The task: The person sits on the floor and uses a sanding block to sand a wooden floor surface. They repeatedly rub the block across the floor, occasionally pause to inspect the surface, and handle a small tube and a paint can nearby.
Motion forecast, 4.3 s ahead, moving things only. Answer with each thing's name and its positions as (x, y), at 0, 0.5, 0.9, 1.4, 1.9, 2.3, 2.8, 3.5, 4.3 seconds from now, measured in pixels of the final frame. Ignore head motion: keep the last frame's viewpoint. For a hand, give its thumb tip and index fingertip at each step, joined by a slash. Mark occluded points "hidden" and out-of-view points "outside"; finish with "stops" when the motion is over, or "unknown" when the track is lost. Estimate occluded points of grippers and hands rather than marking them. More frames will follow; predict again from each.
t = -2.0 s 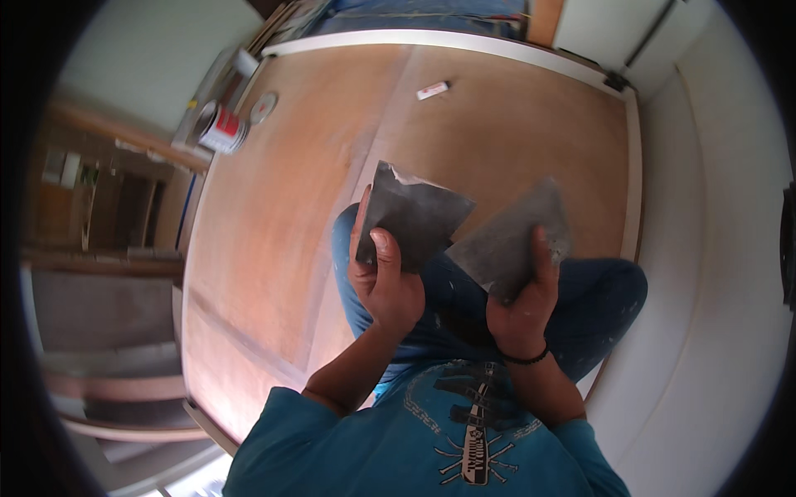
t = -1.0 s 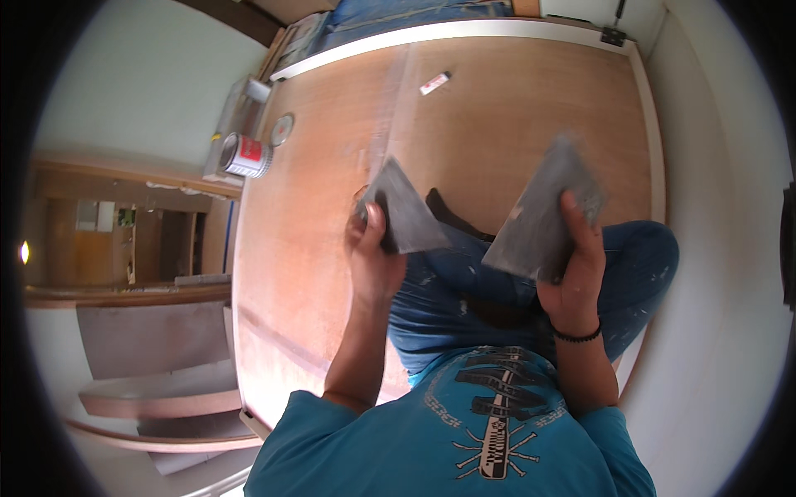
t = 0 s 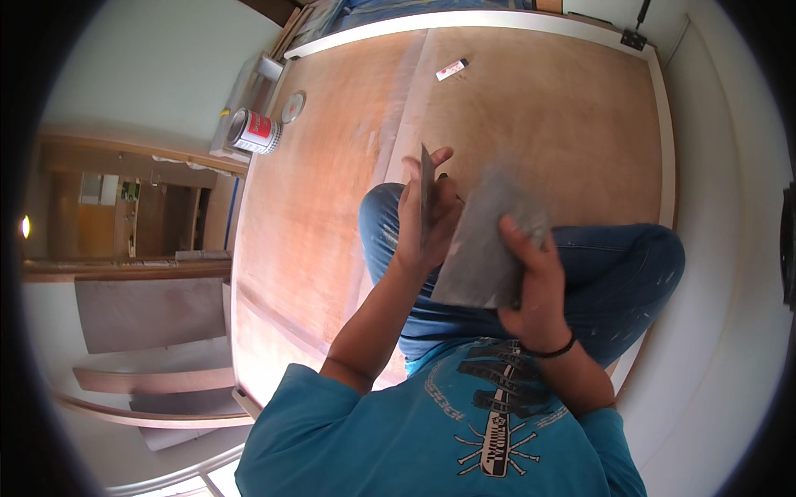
smaller dark metal scraper blade: (427, 196) (441, 201) (504, 236) (486, 225) (520, 273) (509, 230) (469, 194) (502, 215) (505, 221)
larger gray metal scraper blade: (491, 242) (613, 207) (618, 208) (550, 227) (552, 235) (587, 230) (549, 232) (566, 233) (567, 228)
left hand: (417, 170)/(458, 163) (424, 183)/(431, 175) (493, 224)/(490, 210) (476, 207)/(474, 201) (508, 305)/(525, 294) (483, 261)/(511, 238) (431, 232)/(416, 176) (468, 248)/(470, 197) (494, 237)/(500, 204)
right hand: (512, 221)/(505, 205) (637, 207)/(628, 185) (659, 223)/(652, 184) (559, 237)/(550, 205) (578, 229)/(550, 213) (615, 216)/(595, 205) (589, 225)/(570, 209) (586, 231)/(583, 214) (584, 224)/(585, 211)

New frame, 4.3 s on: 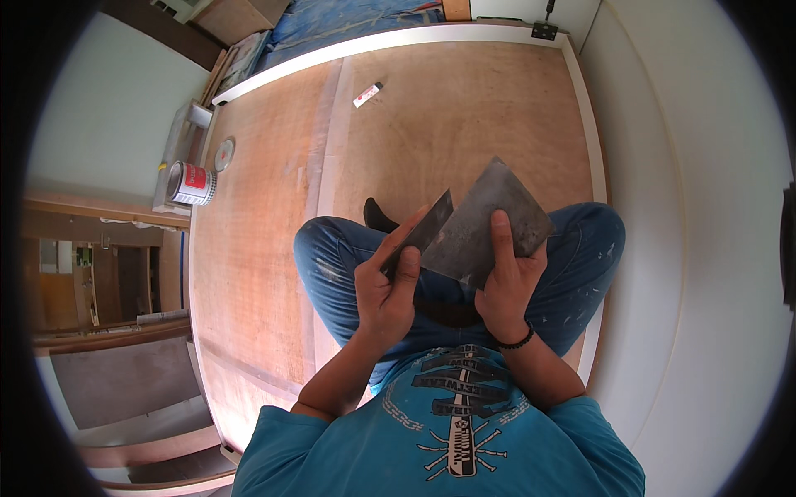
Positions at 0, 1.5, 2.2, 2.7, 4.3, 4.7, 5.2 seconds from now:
smaller dark metal scraper blade: (423, 232) (474, 245) (439, 220) (508, 268) (389, 199) (392, 195) (354, 233)
larger gray metal scraper blade: (488, 226) (533, 190) (496, 207) (534, 187) (385, 276) (388, 258) (476, 203)
left hand: (413, 250)/(416, 217) (484, 287)/(497, 248) (443, 261)/(461, 227) (485, 308)/(514, 293) (357, 195)/(419, 175) (361, 198)/(427, 188) (343, 213)/(375, 191)
right hand: (502, 218)/(503, 206) (570, 227)/(544, 200) (501, 231)/(481, 215) (529, 176)/(483, 163) (394, 304)/(359, 290) (392, 279)/(368, 251) (465, 206)/(466, 179)

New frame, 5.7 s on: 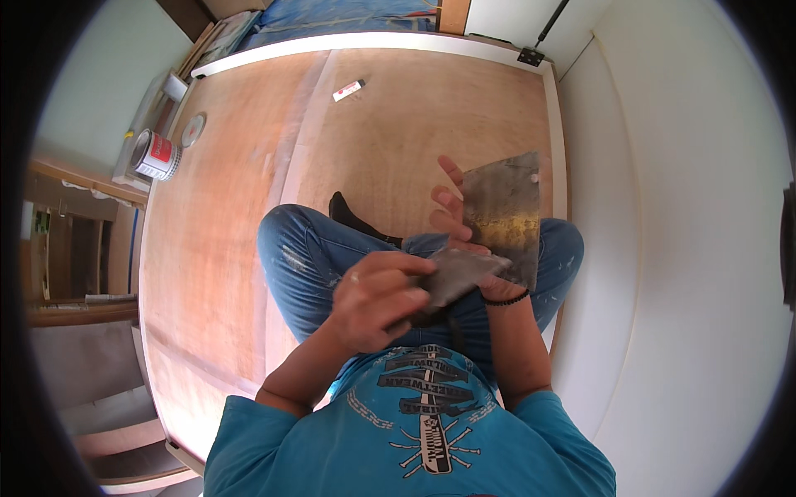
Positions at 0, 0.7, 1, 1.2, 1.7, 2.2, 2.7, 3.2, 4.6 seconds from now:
smaller dark metal scraper blade: (455, 276) (386, 161) hidden hidden outside (288, 115) (386, 193) (392, 172) (396, 180)
larger gray metal scraper blade: (502, 217) (459, 253) (493, 226) (509, 214) (511, 200) (501, 174) (420, 160) (556, 179) (462, 243)
left hand: (425, 298)/(414, 278) (369, 199)/(359, 182) unknown
right hand: (507, 179)/(446, 159) (448, 209)/(416, 201) (491, 184)/(460, 180) (507, 183)/(481, 179) (515, 180)/(494, 179) (504, 182)/(507, 166) (421, 183)/(409, 152) (570, 161)/(534, 129) (451, 184)/(451, 177)

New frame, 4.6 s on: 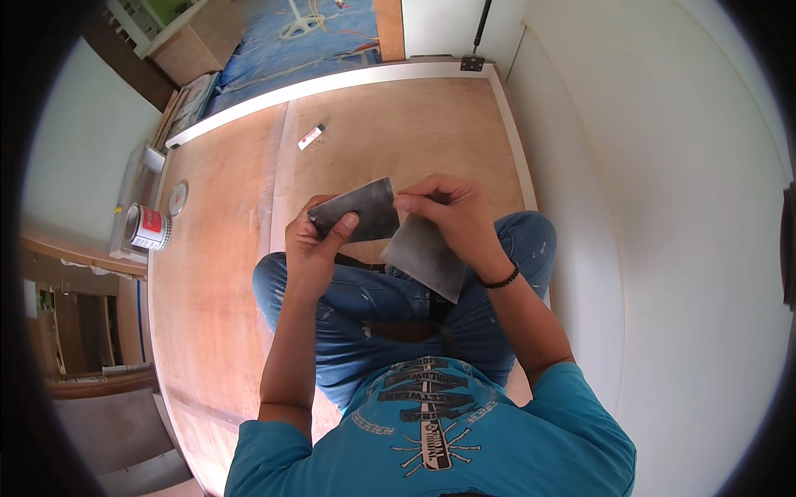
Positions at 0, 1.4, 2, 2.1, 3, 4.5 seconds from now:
smaller dark metal scraper blade: (358, 211) (369, 213) (352, 215) (355, 224) (414, 228) (377, 218)
larger gray metal scraper blade: (427, 255) (528, 186) (472, 215) (462, 222) (438, 209) (409, 186)
left hand: (357, 216)/(353, 202) (348, 235)/(376, 208) (349, 214)/(339, 192) (349, 218)/(339, 199) (427, 235)/(418, 222) (395, 212)/(388, 212)
right hand: (405, 205)/(405, 199) (534, 132)/(529, 144) (469, 167)/(454, 173) (463, 171)/(448, 176) (467, 157)/(452, 181) (463, 145)/(461, 136)

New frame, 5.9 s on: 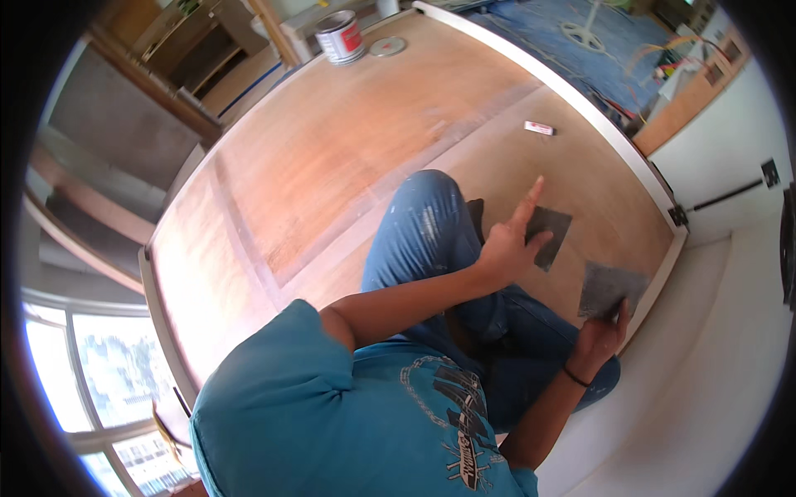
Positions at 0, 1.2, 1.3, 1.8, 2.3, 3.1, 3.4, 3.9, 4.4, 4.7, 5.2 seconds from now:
smaller dark metal scraper blade: (547, 236) (559, 232) (557, 223) (536, 204) (529, 209) (294, 176) (292, 185) (284, 199) (284, 199) (283, 197) (410, 65)
larger gray metal scraper blade: (612, 291) (579, 270) (583, 262) (549, 231) (579, 241) (677, 431) (733, 358) (603, 128) (622, 152) (627, 197) (653, 233)
left hand: (549, 230)/(554, 204) (553, 260)/(552, 248) (550, 251)/(549, 239) (543, 235)/(535, 225) (535, 235)/(539, 206) (295, 177)/(292, 164) (294, 201)/(287, 177) (289, 214)/(279, 191) (289, 214)/(278, 191) (289, 209)/(276, 189) (405, 68)/(413, 64)
right hand: (628, 308)/(626, 291) (617, 278)/(618, 276) (633, 279)/(632, 277) (660, 314)/(669, 307) (616, 253)/(611, 238) (687, 426)/(689, 416) (737, 355)/(744, 318) (597, 93)/(594, 99) (619, 121)/(616, 130) (632, 163)/(623, 169) (663, 202)/(657, 201)

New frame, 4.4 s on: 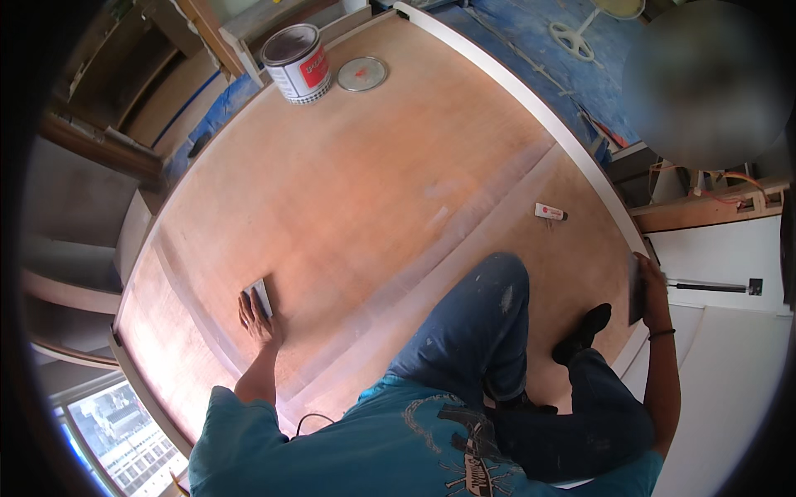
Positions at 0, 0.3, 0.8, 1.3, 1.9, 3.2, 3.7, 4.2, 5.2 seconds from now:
smaller dark metal scraper blade: (259, 298) (256, 294) (397, 115) (412, 125) (292, 201) (577, 235) stops
larger gray metal scraper blade: (636, 288) (626, 331) (637, 349) (633, 350) (631, 347) hidden hidden hidden (695, 442)
left hand: (269, 313)/(251, 291) (266, 306)/(247, 287) (390, 121)/(401, 112) (408, 131)/(418, 124) (287, 212)/(293, 197) (567, 241)/(581, 224) stops
right hand: (644, 259)/(635, 254) (641, 302)/(629, 295) (654, 326)/(649, 315) (646, 332)/(641, 323) (645, 329)/(640, 316) (701, 438)/(686, 451) (704, 445)/(683, 460) (703, 450)/(686, 459) (707, 445)/(687, 458)

